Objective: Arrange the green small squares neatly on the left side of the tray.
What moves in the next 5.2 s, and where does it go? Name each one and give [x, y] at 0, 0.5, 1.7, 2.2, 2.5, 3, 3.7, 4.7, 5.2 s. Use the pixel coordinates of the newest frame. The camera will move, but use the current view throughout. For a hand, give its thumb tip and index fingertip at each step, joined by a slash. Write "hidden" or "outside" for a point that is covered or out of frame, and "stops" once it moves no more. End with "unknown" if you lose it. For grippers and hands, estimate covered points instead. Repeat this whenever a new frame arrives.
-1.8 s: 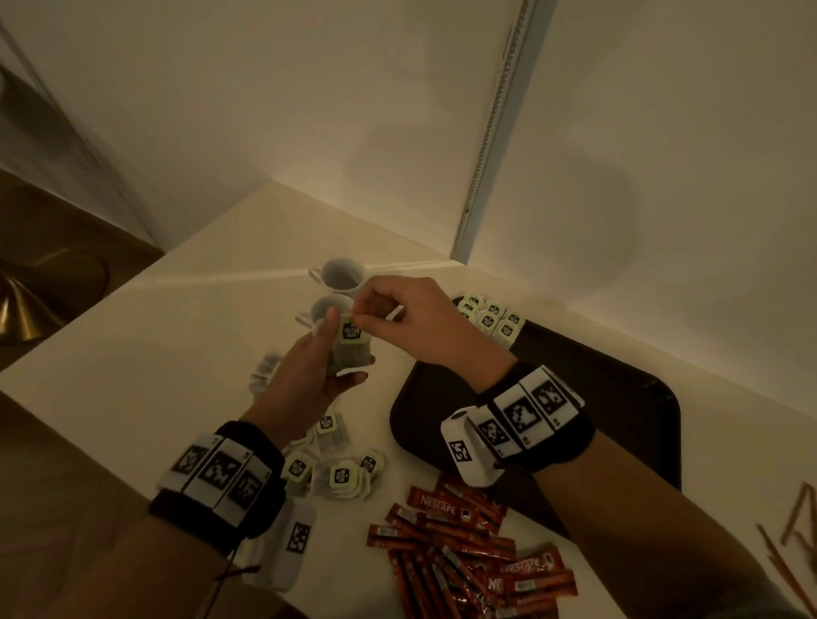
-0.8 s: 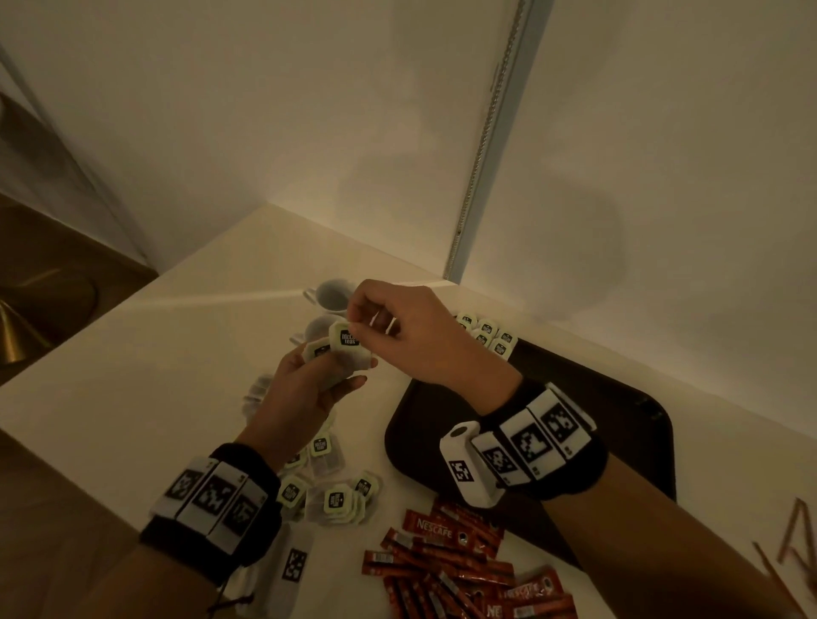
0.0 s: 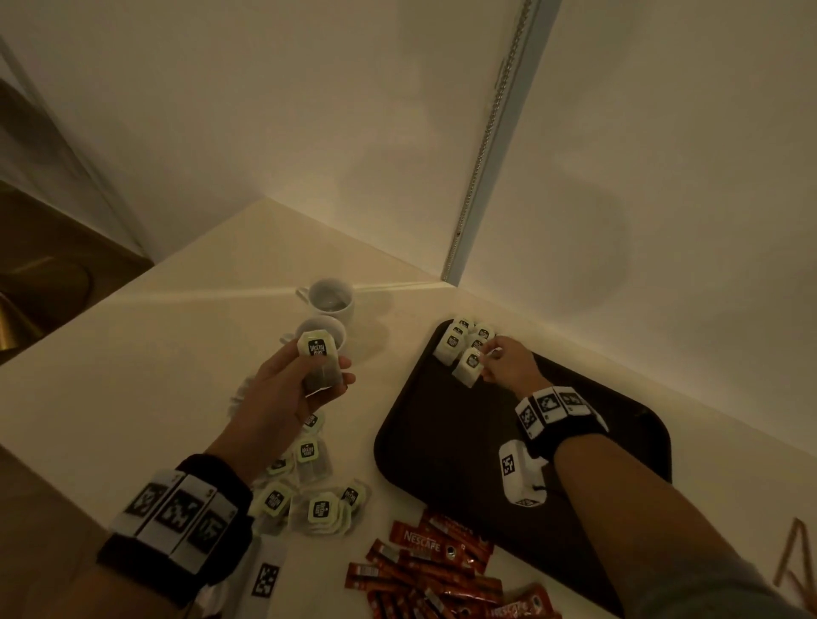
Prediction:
green-tagged tea bag: [320, 361] [322, 346] [329, 379] [456, 331] [496, 371] [491, 368] [484, 381] stops
green-tagged tea bag: [317, 512] [317, 512] [317, 512] [317, 512] [317, 512] [317, 512] [312, 509] [273, 445] [256, 412]
left hand: [323, 356]/[338, 343] [306, 349]/[328, 339] [346, 356]/[354, 350] [316, 365]/[328, 354] [276, 371]/[296, 362] [251, 396]/[271, 388] [241, 449]/[260, 443] [244, 440]/[285, 421] [241, 376]/[296, 377]
right hand: [482, 357]/[482, 355] [480, 351]/[479, 351] [338, 340]/[341, 333] [463, 313]/[462, 304] [503, 358]/[502, 354] [501, 358]/[504, 352] [317, 529]/[334, 479] [268, 475]/[257, 432] [249, 422]/[241, 378]

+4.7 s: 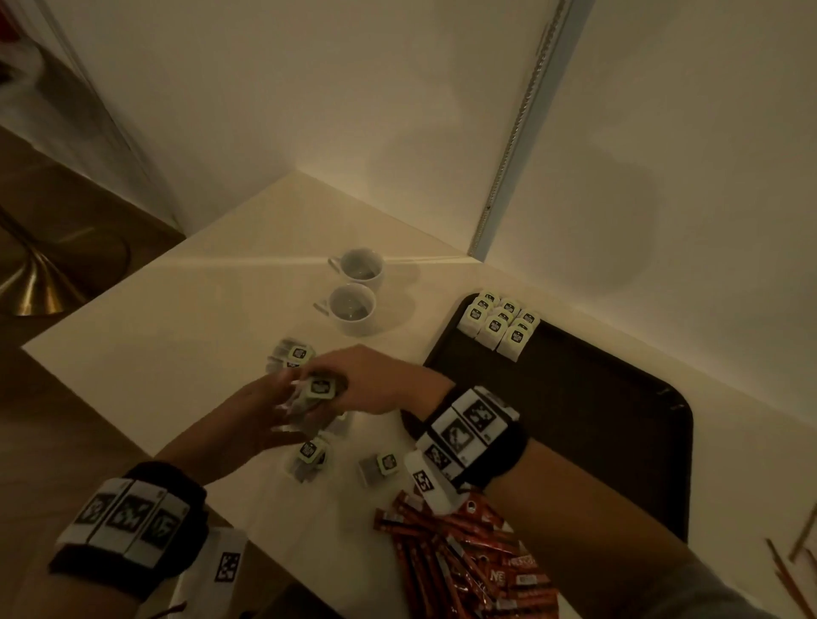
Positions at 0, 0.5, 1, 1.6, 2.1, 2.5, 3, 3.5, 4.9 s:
green-tagged tea bag: [315, 392] [304, 357] [322, 339] [317, 314] [323, 336] [320, 338] [427, 308] [470, 333] [468, 328]
green-tagged tea bag: hidden hidden [283, 353] [283, 332] [283, 342] [282, 344] [273, 378] stops
left hand: [296, 379]/[324, 373] [289, 326]/[337, 332] [318, 374]/[332, 343] [331, 341]/[330, 324] [333, 333]/[326, 337] [331, 350]/[327, 342] [271, 335]/[309, 350] [250, 337]/[305, 354] [246, 327]/[310, 353]
right hand: [310, 419]/[299, 382] [296, 369]/[288, 329] [319, 329]/[313, 309] [297, 292]/[308, 289] [305, 308]/[317, 301] [301, 316]/[311, 307] [430, 296]/[432, 287] [477, 322]/[479, 321] [284, 358]/[283, 340]

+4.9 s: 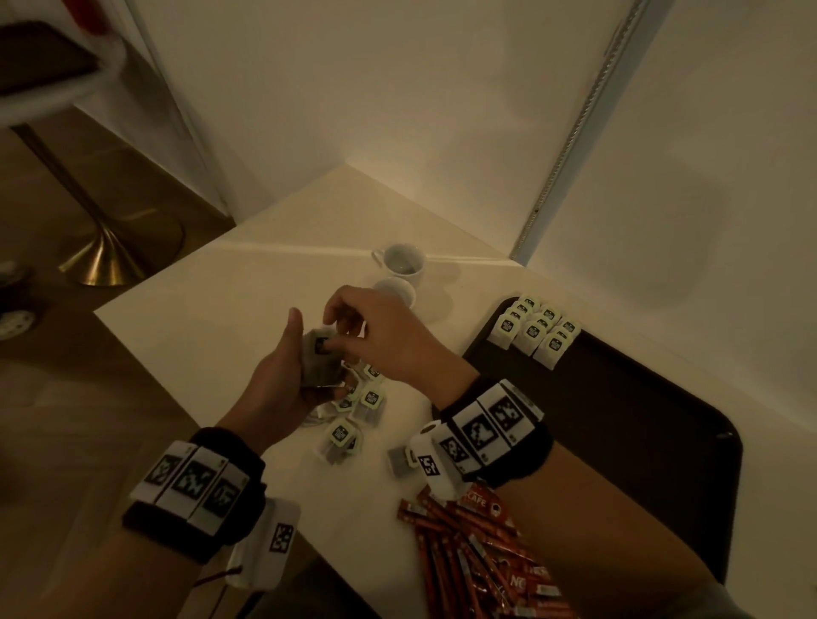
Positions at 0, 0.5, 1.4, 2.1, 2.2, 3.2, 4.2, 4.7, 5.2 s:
green-tagged tea bag: [322, 357] [343, 325] [330, 320] [511, 311] [529, 326] [528, 341] stops
green-tagged tea bag: hidden [311, 343] [295, 344] [301, 373] [302, 372] [327, 359] [325, 338] [340, 329] [354, 332]
left hand: [297, 309]/[353, 339] [359, 344]/[358, 328] [359, 340]/[351, 331] [288, 354]/[314, 361] [287, 352]/[310, 360] [256, 314]/[333, 338] [330, 346]/[340, 320] [344, 342]/[348, 302] [358, 340]/[363, 312]
right hand: [330, 342]/[330, 325] [340, 297]/[334, 293] [327, 290]/[317, 285] [523, 297]/[521, 297] [541, 312]/[539, 311] [429, 299]/[429, 293] [291, 306]/[297, 299] [309, 292]/[314, 285] [344, 286]/[343, 282]

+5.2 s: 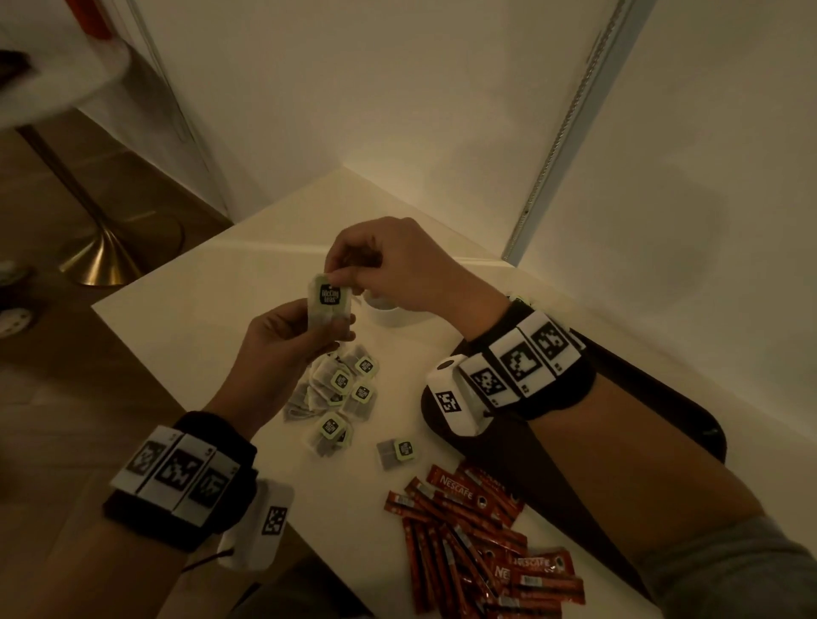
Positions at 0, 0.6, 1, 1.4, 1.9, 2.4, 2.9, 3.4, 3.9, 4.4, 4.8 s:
green-tagged tea bag: [329, 306] [516, 318] [536, 356] [536, 354] stops
green-tagged tea bag: hidden hidden hidden hidden hidden hidden hidden hidden [385, 307] [428, 288] [466, 248]
bunch of green-tagged tea bags: hidden hidden [344, 374] [344, 374] [344, 374] [324, 380] [318, 373] [329, 340] [348, 346] [371, 295] [415, 263]
left hand: [342, 325]/[349, 302] [319, 324]/[330, 320] [332, 325]/[345, 330] [346, 327]/[353, 328] [337, 326]/[354, 325] [326, 312]/[342, 311] [319, 314]/[333, 313] [347, 312]/[343, 313] [378, 314]/[393, 333] [396, 269]/[419, 280] [449, 263]/[450, 250]
right hand: [332, 277]/[331, 274] [529, 307]/[524, 301] [549, 347]/[547, 346] [554, 344]/[550, 342] [391, 396]/[390, 357] [321, 389]/[358, 352] [323, 385]/[341, 362] [351, 346]/[347, 336] [363, 335]/[362, 309] [409, 319]/[388, 258] [458, 272]/[464, 232]

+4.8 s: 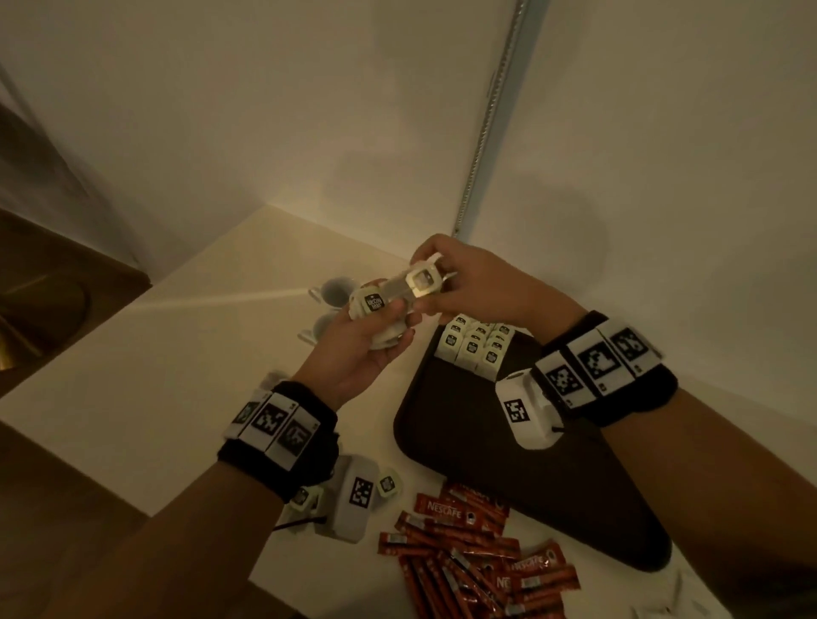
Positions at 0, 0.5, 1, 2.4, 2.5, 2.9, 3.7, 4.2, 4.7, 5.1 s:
green-tagged tea bag: [415, 282] [418, 288] [416, 281] [420, 278] [424, 276] [453, 300] [446, 355] stops
green-tagged tea bag: hidden hidden hidden hidden hidden hidden [376, 317] [403, 304] [421, 268] [426, 275]
green-tagged tea bag: hidden hidden hidden hidden hidden hidden hidden [371, 306] [391, 296] [393, 300]
bunch of green-tagged tea bags: [377, 314] [359, 295] [380, 281] [382, 291] [384, 294] [379, 312] [356, 310] [372, 295] [389, 289] [389, 291]
left hand: [402, 299]/[400, 286] [395, 283]/[398, 272] [423, 282]/[418, 282] [420, 296]/[413, 279] [423, 295]/[416, 288] [398, 292]/[400, 292] [361, 303]/[366, 302] [396, 300]/[396, 291] [431, 295]/[425, 284] [435, 302]/[423, 280]
right hand: [412, 307]/[410, 267] [424, 265]/[418, 261] [409, 249]/[408, 249] [425, 258]/[420, 255] [428, 254]/[424, 252] [463, 286]/[455, 279] [455, 344]/[456, 343] [403, 290]/[402, 289] [412, 247]/[410, 248] [406, 259]/[404, 257]

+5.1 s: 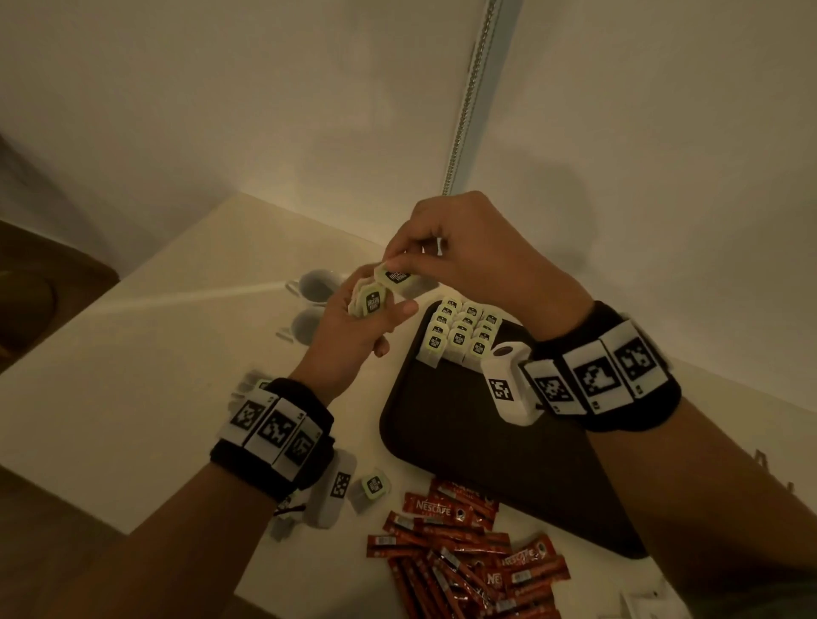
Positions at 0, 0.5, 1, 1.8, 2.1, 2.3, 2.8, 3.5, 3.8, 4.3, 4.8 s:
green-tagged tea bag: [403, 278] [403, 279] [440, 292] [455, 355] [450, 361] stops
green-tagged tea bag: [370, 301] [373, 293] [365, 317] [358, 319] [361, 328] [363, 336] [343, 332] [345, 331] [353, 332] [368, 324] [367, 323]
bunch of green-tagged tea bags: [360, 301] [363, 294] [359, 315] [352, 326] [359, 336] [360, 344] [310, 336] [312, 340] [319, 341] [330, 340] [331, 335]
left hand: [416, 303]/[403, 278] [420, 290]/[410, 285] [398, 294]/[400, 298] [340, 275]/[385, 300] [340, 289]/[388, 317] [343, 295]/[390, 321] [362, 331]/[351, 319] [369, 342]/[357, 332] [373, 350]/[360, 344] [384, 341]/[376, 329] [386, 343]/[372, 337]
right hand: [382, 257]/[380, 254] [396, 256]/[396, 256] [450, 272]/[446, 267] [465, 345]/[466, 342] [443, 313]/[447, 312] [374, 308]/[373, 301] [344, 315]/[334, 305] [337, 316]/[334, 311] [348, 313]/[344, 309] [362, 306]/[359, 302] [353, 305]/[349, 302]

